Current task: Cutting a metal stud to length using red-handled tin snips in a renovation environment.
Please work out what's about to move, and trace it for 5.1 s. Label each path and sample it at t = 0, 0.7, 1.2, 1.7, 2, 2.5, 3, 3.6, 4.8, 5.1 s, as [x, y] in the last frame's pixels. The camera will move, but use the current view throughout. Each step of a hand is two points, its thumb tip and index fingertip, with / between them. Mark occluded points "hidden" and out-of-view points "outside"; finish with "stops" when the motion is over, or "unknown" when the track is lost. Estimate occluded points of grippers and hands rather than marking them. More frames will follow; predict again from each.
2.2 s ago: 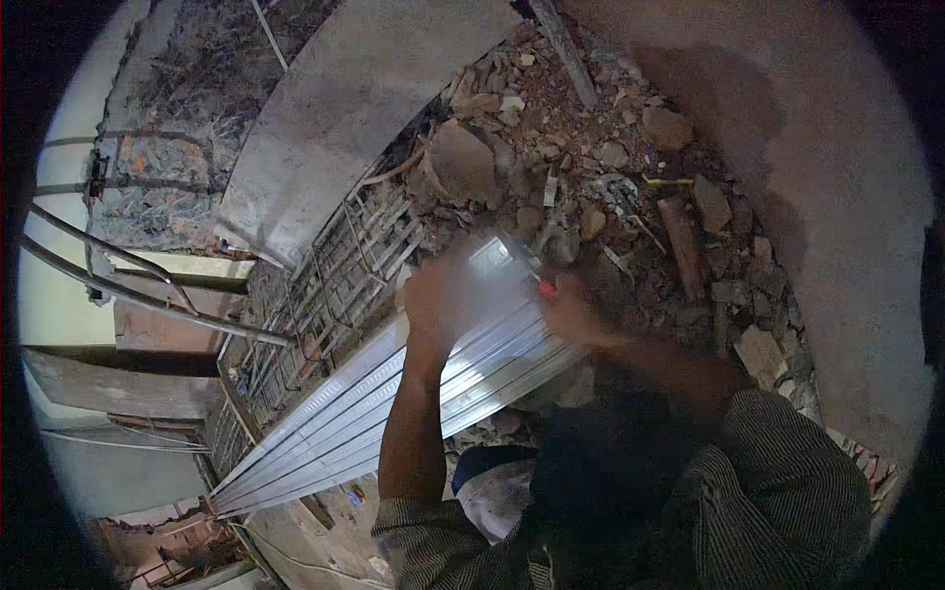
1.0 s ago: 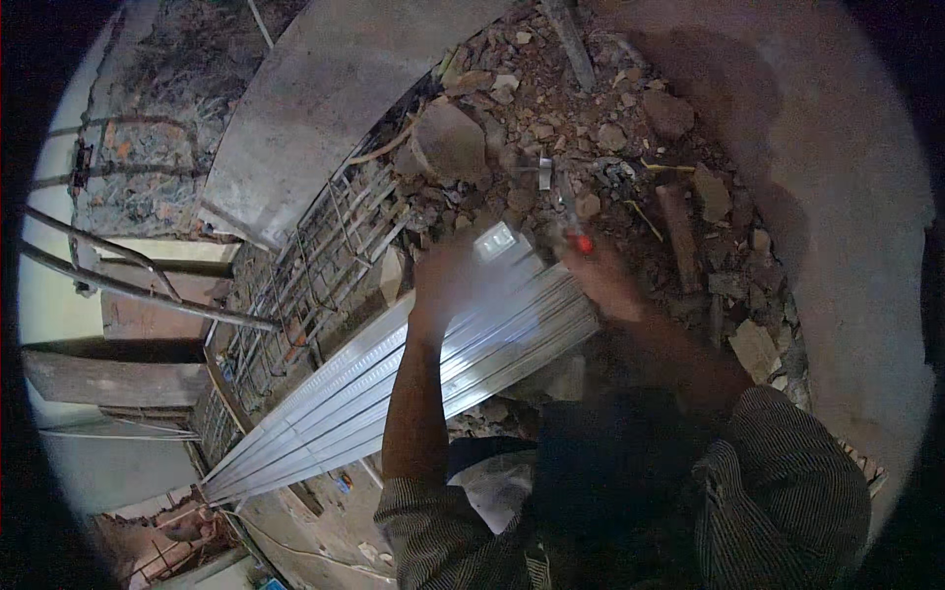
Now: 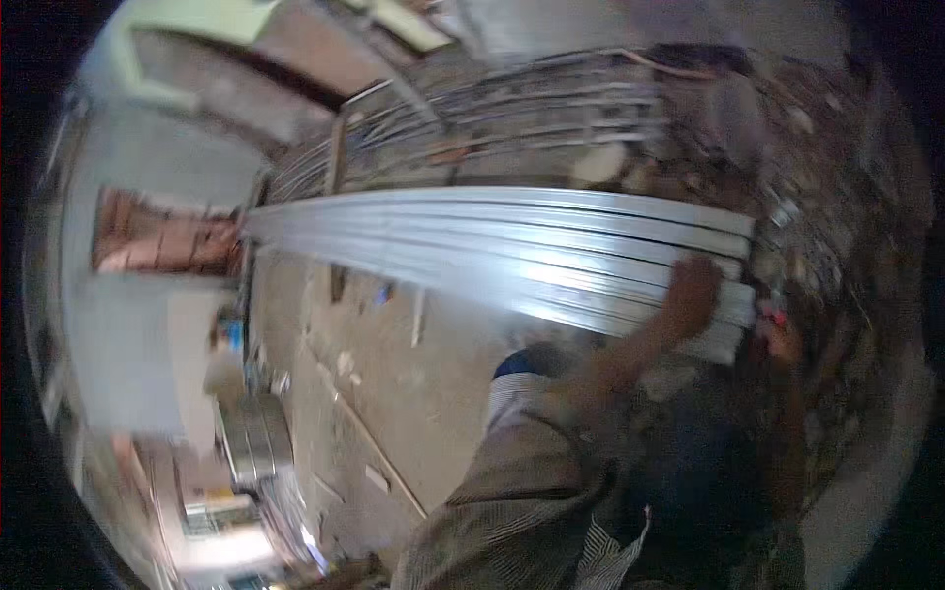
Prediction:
red-handled tin snips: [774, 311] [763, 300] [760, 297] [776, 306] [795, 347] [773, 332] [770, 341] stops
long galvanized metal stud: [509, 258] [509, 258] [520, 263] [532, 260] [534, 270] [527, 280] [528, 283] [544, 297] [540, 285] [542, 286]
left hand: [711, 297]/[710, 275] [710, 300]/[704, 277] [705, 298]/[694, 279] [700, 298]/[698, 272] [688, 303]/[696, 273] [690, 311]/[706, 283] [686, 328]/[696, 300] [684, 320]/[687, 298] [690, 325]/[700, 290] [690, 321]/[701, 288]
right hand: [761, 322]/[760, 316] [755, 314]/[750, 307] [752, 323]/[751, 328] [766, 341]/[757, 309] [797, 377]/[786, 358] [783, 354]/[768, 341] [777, 356]/[776, 351] [776, 360]/[784, 350] [788, 356]/[775, 337] [785, 358]/[775, 338]

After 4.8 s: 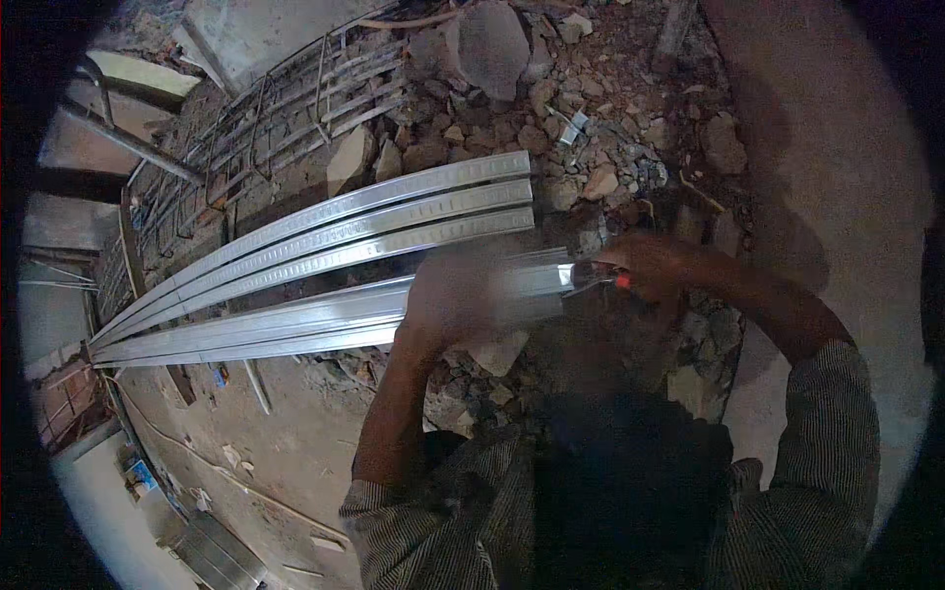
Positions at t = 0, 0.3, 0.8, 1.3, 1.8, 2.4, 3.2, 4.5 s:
red-handled tin snips: [608, 276] [606, 277] [601, 281] [600, 280] [610, 265] [606, 257] [607, 262] [613, 254]
long galvanized metal stud: [340, 308] [345, 304] [351, 302] [353, 300] [358, 290] [349, 300] stops
left hand: [496, 299]/[493, 257] [495, 294]/[493, 254] [498, 300]/[494, 258] [497, 285]/[494, 251] [475, 263]/[475, 247] [487, 290]/[476, 265] [482, 283]/[482, 269] [489, 277]/[489, 246]
right hand: [631, 282]/[608, 267] [628, 285]/[607, 269] [627, 294]/[597, 263] [617, 291]/[599, 263] [631, 291]/[611, 279] [629, 278]/[605, 270] [618, 289]/[627, 274] [635, 267]/[620, 257]

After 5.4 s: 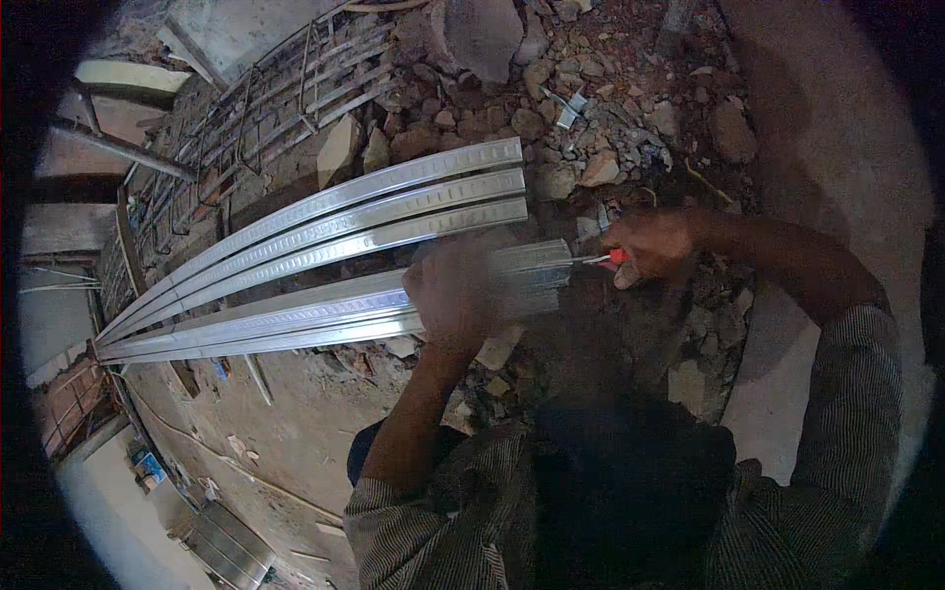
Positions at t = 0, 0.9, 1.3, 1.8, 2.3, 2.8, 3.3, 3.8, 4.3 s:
red-handled tin snips: [605, 258] [586, 265] [623, 270] [592, 281] [588, 276] [558, 285] [529, 274] [525, 275] [520, 238]
long galvanized metal stud: [340, 304] [331, 312] [321, 309] [299, 335] [289, 305] [257, 308] [261, 329] [253, 325] [247, 326]
left hand: [484, 274]/[485, 248] [480, 272]/[478, 242] [492, 266]/[486, 241] [512, 296]/[506, 253] [482, 252]/[468, 215] [470, 264]/[440, 231] [470, 264]/[462, 224] [456, 250]/[455, 212] [474, 246]/[469, 201]
right hand: [619, 289]/[611, 265] [596, 288]/[620, 287] [636, 298]/[648, 297] [605, 306]/[634, 304] [598, 314]/[607, 310] [552, 331]/[539, 295] [508, 297]/[508, 302] [513, 297]/[521, 313] [513, 259]/[518, 259]

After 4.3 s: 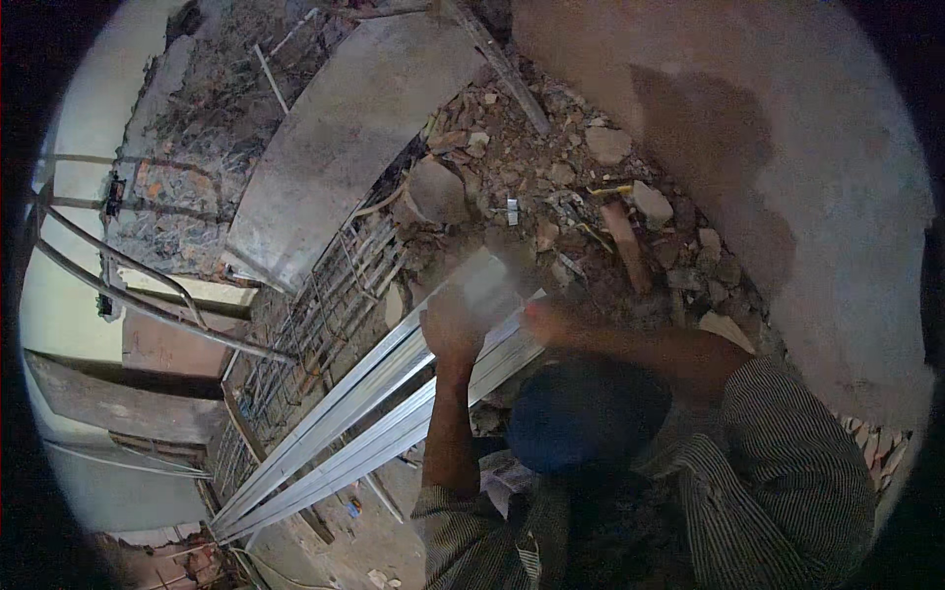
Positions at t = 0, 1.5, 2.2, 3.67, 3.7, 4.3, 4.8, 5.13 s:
red-handled tin snips: [526, 305] [456, 301] [517, 321] [519, 327] [518, 327] [500, 309] [503, 319] [499, 309]
long galvanized metal stud: [362, 391] [271, 420] [315, 439] [319, 438] [318, 440] [321, 411] stops
left hand: [477, 310]/[460, 286] [394, 288]/[378, 263] [439, 336]/[443, 278] [449, 334]/[446, 319] [451, 333]/[449, 318] [441, 303]/[421, 265] [449, 307]/[419, 284] [440, 307]/[412, 291]
right hand: [526, 320]/[534, 321] [463, 362]/[461, 334] [513, 354]/[518, 337] [508, 341]/[510, 327] [504, 341]/[503, 326] [500, 337]/[511, 330] [482, 343]/[495, 337] [490, 323]/[506, 319]

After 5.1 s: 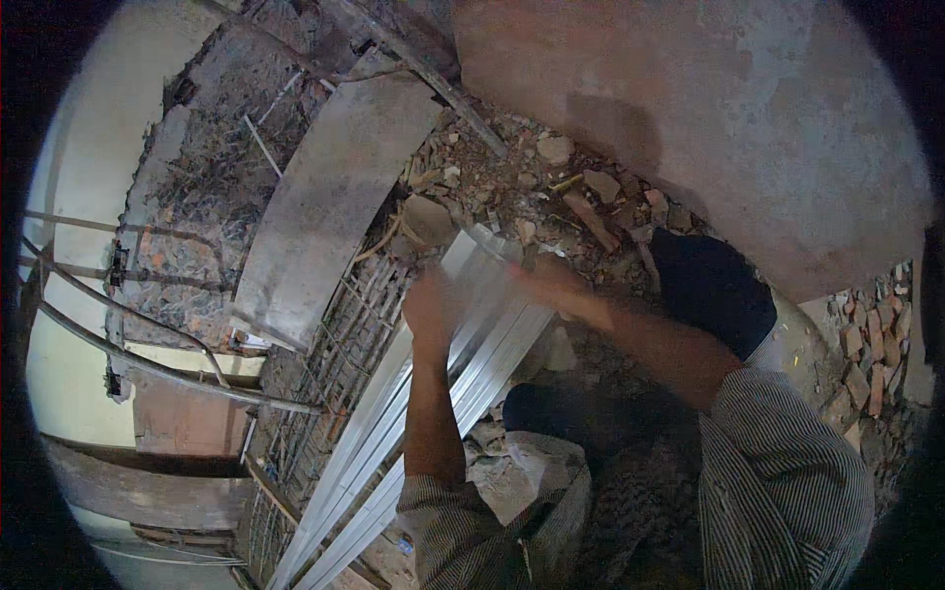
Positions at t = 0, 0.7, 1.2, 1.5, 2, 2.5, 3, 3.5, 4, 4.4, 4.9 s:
red-handled tin snips: [509, 265] [512, 264] [517, 269] [518, 273] [515, 272] [516, 280] [517, 284] [504, 320] [503, 299] [522, 278] [540, 247]
left hand: [463, 282]/[437, 277] [462, 280]/[445, 278] [464, 293]/[442, 275] [465, 293]/[442, 276] [461, 294]/[442, 274] [468, 299]/[447, 277] [471, 301]/[458, 283] [455, 290]/[436, 283] [464, 295]/[446, 277] [451, 287]/[431, 276] [456, 284]/[434, 279]
right hand: [507, 273]/[516, 277] [511, 285]/[517, 284] [511, 289]/[519, 282] [527, 294]/[530, 286] [515, 290]/[513, 283] [521, 280]/[506, 283] [511, 300]/[506, 291] [501, 334]/[501, 338] [502, 313]/[509, 320] [522, 288]/[522, 283] [538, 253]/[544, 252]

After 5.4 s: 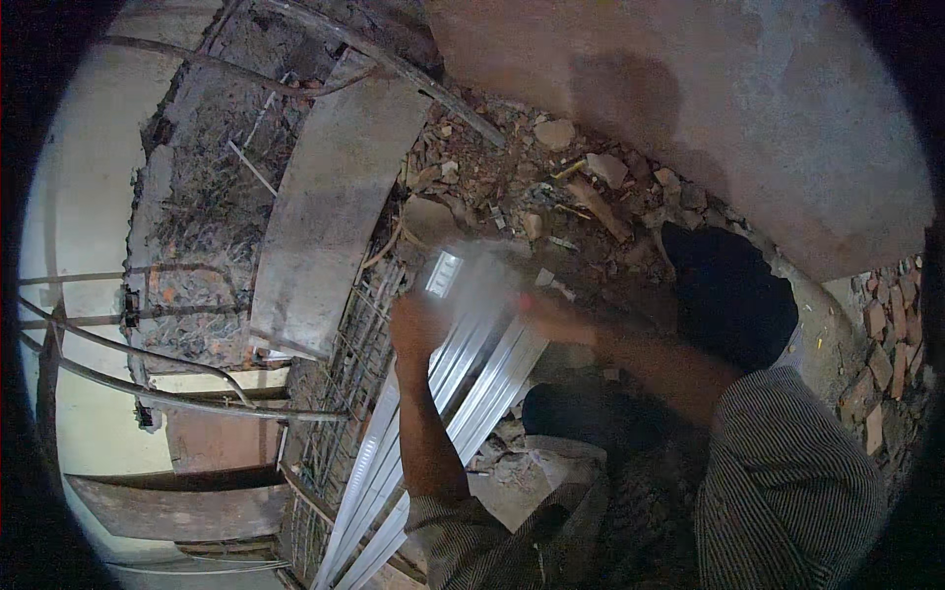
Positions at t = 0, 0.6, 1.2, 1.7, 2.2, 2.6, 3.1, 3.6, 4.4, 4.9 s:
red-handled tin snips: [520, 299] [509, 278] [509, 278] [505, 285] [511, 278] [520, 279] [538, 244] [528, 175] [588, 176] [576, 193]
long galvanized metal stud: [375, 435] [385, 441] [385, 444] [383, 445] [386, 447] [385, 446] [395, 439] [444, 426] stops
left hand: [447, 303]/[423, 288] [460, 315]/[438, 295] [464, 314]/[442, 307] [466, 314]/[444, 304] [476, 312]/[449, 308] [477, 314]/[466, 305] [486, 310]/[467, 293] [513, 331]/[502, 321] [515, 307]/[503, 299] [521, 307]/[509, 297]
right hand: [523, 323]/[517, 297] [516, 291]/[509, 286] [513, 293]/[512, 277] [508, 297]/[515, 290] [509, 291]/[506, 287] [518, 301]/[512, 279] [531, 263]/[538, 265] [514, 213]/[523, 160] [566, 202]/[567, 168] [563, 219]/[566, 169]

